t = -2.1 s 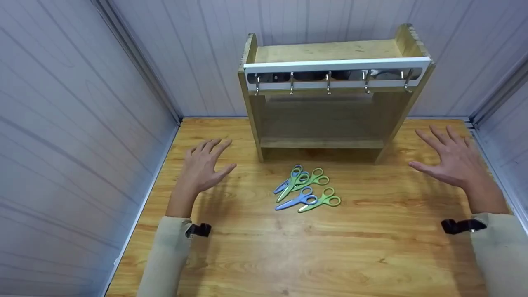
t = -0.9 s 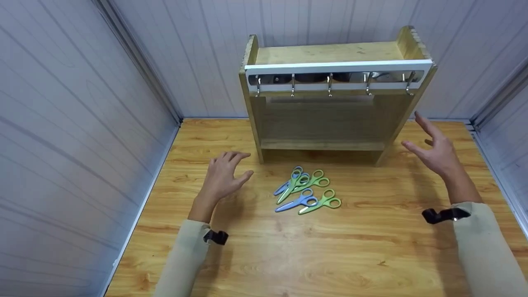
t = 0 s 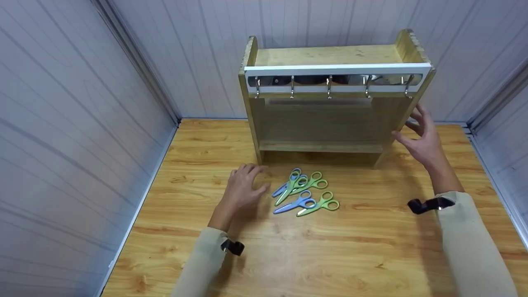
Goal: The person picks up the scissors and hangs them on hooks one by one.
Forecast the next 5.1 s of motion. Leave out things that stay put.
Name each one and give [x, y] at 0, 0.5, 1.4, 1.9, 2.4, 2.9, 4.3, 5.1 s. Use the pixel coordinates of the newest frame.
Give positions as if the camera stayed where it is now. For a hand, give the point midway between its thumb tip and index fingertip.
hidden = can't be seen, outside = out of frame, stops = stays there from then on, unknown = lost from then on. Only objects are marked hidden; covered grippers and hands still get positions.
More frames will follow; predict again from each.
green scissors: [290, 187] [290, 187] [291, 186] [292, 184] [295, 185] [296, 185] [292, 180] [284, 167]
left hand: [266, 174] [275, 181] [282, 192] [281, 190] [283, 192] [282, 193] [279, 188] [272, 175]

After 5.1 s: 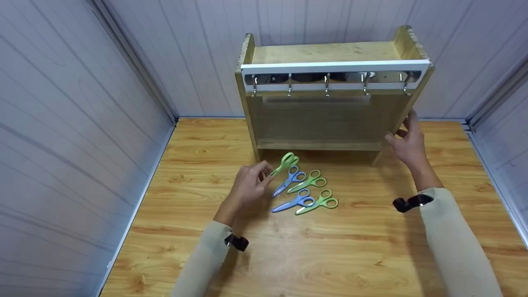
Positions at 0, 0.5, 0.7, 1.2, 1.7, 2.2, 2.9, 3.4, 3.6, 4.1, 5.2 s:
green scissors: [282, 166] [278, 156] [276, 149] [267, 137] [263, 126] [261, 116] [257, 109] stops
left hand: [271, 174] [268, 164] [265, 159] [257, 146] [253, 136] [250, 128] [248, 121] [249, 123] stops

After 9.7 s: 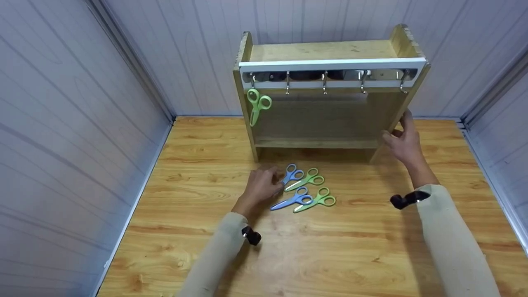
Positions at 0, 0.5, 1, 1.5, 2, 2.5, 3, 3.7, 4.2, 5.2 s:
blue scissors: [288, 177] [288, 177] [288, 177] [288, 177] [289, 178] [289, 178] [290, 178] [290, 177] [291, 170] [292, 159]
left hand: [280, 177] [280, 179] [280, 182] [281, 180] [281, 182] [280, 184] [280, 184] [280, 182] [282, 176] [281, 165]

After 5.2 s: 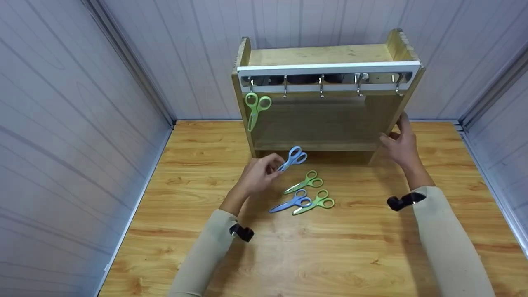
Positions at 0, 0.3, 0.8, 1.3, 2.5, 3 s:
blue scissors: [290, 162] [290, 160] [288, 154] [286, 147] [287, 127] [287, 121]
left hand: [280, 167] [280, 165] [278, 161] [277, 155] [278, 137] [279, 131]

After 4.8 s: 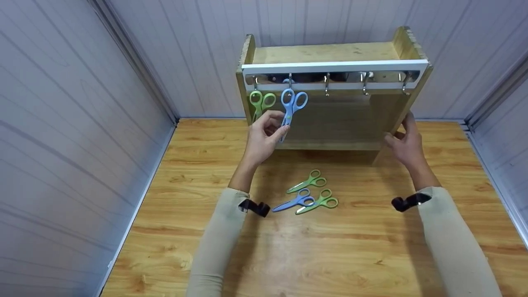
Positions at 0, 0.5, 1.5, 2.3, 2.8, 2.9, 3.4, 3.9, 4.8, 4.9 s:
left hand: [283, 120] [285, 121] [283, 125] [281, 127] [279, 131] [279, 131] [275, 135] [272, 140] [274, 144] [275, 145]

